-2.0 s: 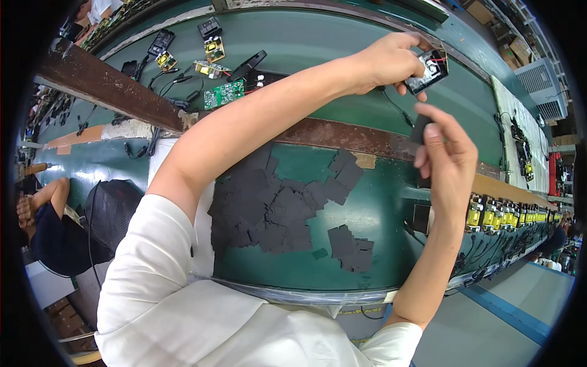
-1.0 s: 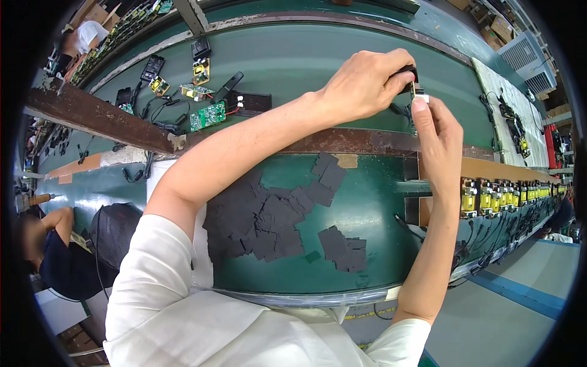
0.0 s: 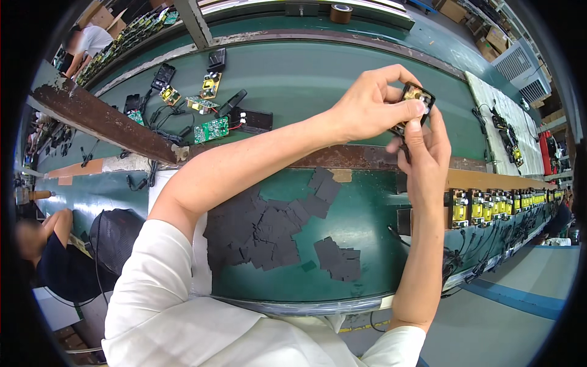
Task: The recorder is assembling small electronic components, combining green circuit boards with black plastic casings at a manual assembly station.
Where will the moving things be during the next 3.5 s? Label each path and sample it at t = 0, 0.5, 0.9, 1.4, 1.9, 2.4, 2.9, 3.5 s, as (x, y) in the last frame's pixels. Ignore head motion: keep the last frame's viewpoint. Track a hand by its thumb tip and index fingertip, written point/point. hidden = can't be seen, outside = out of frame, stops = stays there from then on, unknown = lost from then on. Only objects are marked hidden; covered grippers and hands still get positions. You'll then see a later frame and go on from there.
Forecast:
black adapter casing with circuit board: (414, 107) (528, 156) (459, 207) (493, 202) hidden hidden hidden hidden
black adapter casing with circuit board: (232, 125) (232, 125) (232, 125) (232, 125) (232, 125) (258, 128) (313, 88) hidden
row of assembled adapters: (497, 204) (497, 204) (497, 204) (521, 204) (538, 207) (529, 194) stops
left hand: (421, 108)/(416, 91) (422, 71)/(418, 50) (399, 25)/(398, 25) (395, 31)/(396, 32) outside outside outside (352, 99)/(361, 86)
right hand: (412, 116)/(412, 100) (509, 145)/(524, 138) (430, 211)/(459, 193) (478, 204)/(498, 193) (501, 186)/(515, 179) (279, 134)/(278, 115) (344, 82)/(342, 73) (334, 199)/(343, 181)

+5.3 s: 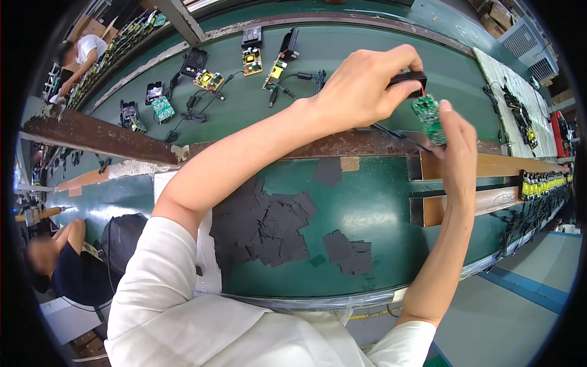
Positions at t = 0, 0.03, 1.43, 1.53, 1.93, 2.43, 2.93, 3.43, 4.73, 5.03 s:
black adapter casing with circuit board: (421, 103) (420, 104) (424, 97) (423, 96) (541, 136) (473, 185) (464, 191) stops
black adapter casing with circuit board: (283, 59) (283, 59) (283, 59) (283, 59) (283, 59) (393, 67) (376, 72) (396, 89) (420, 96) (398, 81)
small black insulation sheet: (328, 172) (328, 172) (328, 172) (328, 172) (328, 172) (328, 172) (319, 172) (409, 117) hidden hidden
left hand: (413, 84)/(414, 70) (411, 84)/(413, 70) (422, 96)/(428, 83) (422, 98)/(427, 81) (380, 52)/(363, 43) (389, 58)/(390, 60) (363, 72)/(359, 61) (400, 94)/(402, 83) (416, 104)/(416, 83) (411, 81)/(405, 66)
right hand: (442, 102)/(426, 108) (436, 104)/(421, 111) (419, 105)/(424, 84) (420, 105)/(425, 86) (527, 144)/(536, 133) (469, 177)/(477, 167) (326, 173)/(335, 161) (412, 105)/(412, 110) (415, 93)/(425, 86) (402, 97)/(420, 76)

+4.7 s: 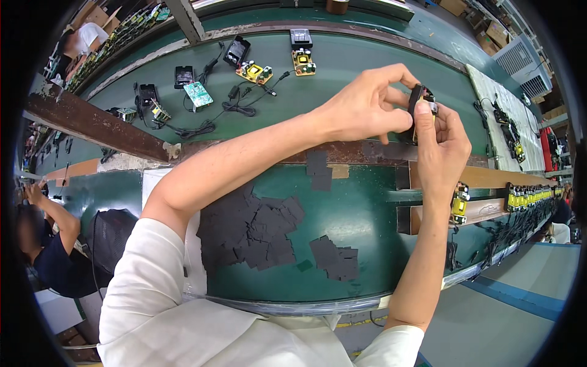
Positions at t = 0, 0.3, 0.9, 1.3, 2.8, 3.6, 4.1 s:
black adapter casing with circuit board: (422, 108) (401, 92) (407, 96) (413, 98) (415, 104) (384, 88) (543, 151)
left hand: (416, 116)/(416, 96) (412, 93)/(406, 78) (416, 93)/(413, 82) (416, 98)/(413, 81) (411, 113)/(411, 95) (393, 89)/(397, 76) (347, 92)/(349, 73)
right hand: (414, 105)/(424, 99) (402, 108)/(421, 88) (413, 103)/(429, 82) (409, 110)/(413, 93) (405, 103)/(420, 93) (384, 99)/(392, 81) (533, 147)/(533, 142)

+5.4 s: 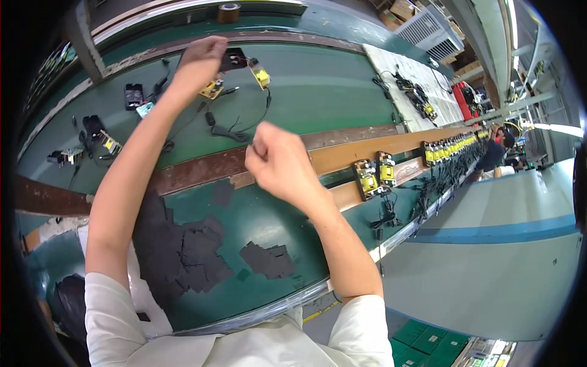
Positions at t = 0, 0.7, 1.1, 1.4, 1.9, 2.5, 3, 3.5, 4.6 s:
black adapter casing with circuit board: (246, 66) (296, 78) (302, 95) (298, 94) (291, 87) (288, 91) (325, 95) (349, 180) (362, 185)
black adapter casing with circuit board: (211, 88) (211, 88) (211, 88) (211, 88) (211, 88) (211, 88) (211, 88) (230, 77) (243, 46)
small black insulation sheet: hidden (310, 101) (294, 102) (288, 98) hidden hidden hidden hidden hidden
small black insulation sheet: (222, 193) (222, 193) (222, 193) (222, 193) (222, 193) (222, 193) (222, 193) (222, 193) (263, 161)
left hand: (221, 44)/(221, 38) (289, 83)/(290, 64) (302, 90)/(302, 86) (294, 93)/(294, 84) (285, 89)/(286, 77) (292, 85)/(290, 74) (282, 85)/(280, 75) (231, 61)/(210, 50) (260, 57)/(268, 29)
right hand: (243, 155)/(256, 149) (315, 95)/(317, 96) (334, 87)/(338, 75) (322, 93)/(314, 97) (291, 102)/(291, 109) (291, 100)/(298, 78) (331, 95)/(324, 86) (342, 181)/(356, 164) (243, 160)/(259, 159)

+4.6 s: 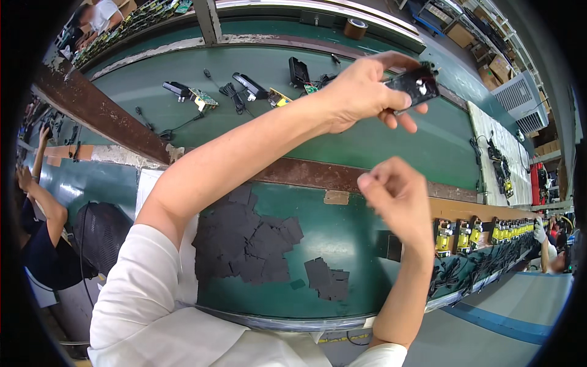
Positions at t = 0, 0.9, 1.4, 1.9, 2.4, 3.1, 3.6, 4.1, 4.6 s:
black adapter casing with circuit board: (413, 87) (447, 191) (418, 158) (434, 150) (420, 140) (494, 210) (436, 236) (433, 245) (433, 245)
black adapter casing with circuit board: (305, 78) (305, 78) (305, 78) (305, 78) (305, 78) (305, 78) (365, 96) (375, 138) (400, 116)
small black insulation sheet: hidden hidden hidden hidden hidden hidden (296, 228) (298, 220) (408, 145)
left hand: (407, 97)/(414, 72) (429, 172)/(445, 161) (405, 139)/(413, 124) (412, 135)/(417, 123) (419, 133)/(415, 118) (348, 64)/(334, 50) (377, 72)/(373, 61) (383, 99)/(377, 93) (391, 111)/(398, 104)
right hand: (360, 181)/(373, 186) (469, 163)/(440, 142) (422, 151)/(412, 156) (416, 147)/(417, 147) (412, 147)/(418, 132) (479, 196)/(497, 190) (428, 228)/(443, 212) (303, 219)/(306, 209) (406, 150)/(406, 150)

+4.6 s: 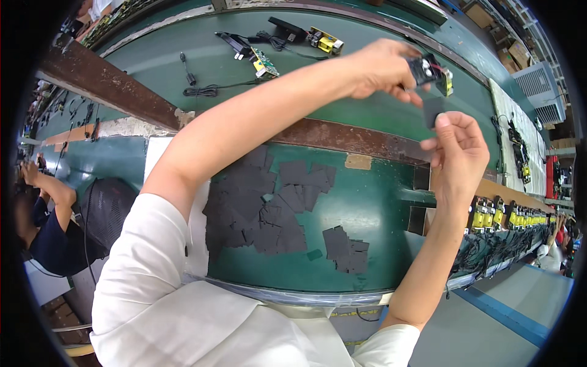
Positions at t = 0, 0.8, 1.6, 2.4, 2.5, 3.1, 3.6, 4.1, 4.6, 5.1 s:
black adapter casing with circuit board: (430, 72) (445, 95) (449, 107) (540, 178) (532, 194) (468, 207) (467, 213) (467, 213) hidden hidden
black adapter casing with circuit board: (307, 36) (307, 36) (307, 36) (307, 36) (307, 36) (378, 45) (409, 108) (427, 88) (449, 137) (436, 109)
small black insulation sheet: (324, 177) (324, 177) (324, 177) (324, 177) (324, 177) (324, 177) (325, 175) (438, 117) (435, 133) hidden
left hand: (416, 75)/(423, 70) (440, 94)/(442, 80) (456, 112)/(450, 94) (396, 23)/(385, 5) (379, 10)/outside (377, 19)/(371, 13) (405, 81)/(396, 77) (418, 94)/(420, 78) (451, 135)/(450, 128) (429, 88)/(439, 77)
right hand: (433, 115)/(433, 116) (460, 111)/(450, 113) (443, 110)/(463, 98) (520, 167)/(526, 170) (518, 177)/(526, 181) (458, 194)/(466, 179) (335, 180)/(347, 171) (439, 118)/(441, 115) (489, 124)/(477, 119) (443, 111)/(425, 113)

